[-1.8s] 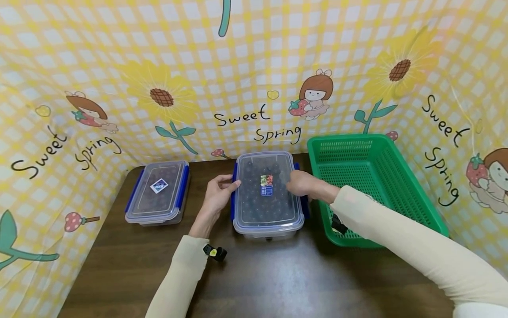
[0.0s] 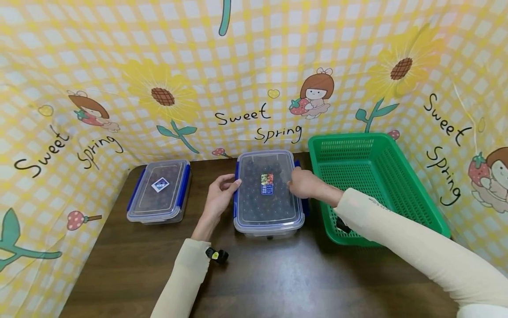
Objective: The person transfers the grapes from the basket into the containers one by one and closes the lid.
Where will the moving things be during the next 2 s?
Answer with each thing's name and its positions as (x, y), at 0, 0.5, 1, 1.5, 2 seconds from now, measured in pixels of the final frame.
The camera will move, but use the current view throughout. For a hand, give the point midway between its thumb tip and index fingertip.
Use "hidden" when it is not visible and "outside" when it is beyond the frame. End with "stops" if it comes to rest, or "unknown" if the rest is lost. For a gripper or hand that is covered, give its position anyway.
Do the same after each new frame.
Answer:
right hand: (283, 178) (283, 191) stops

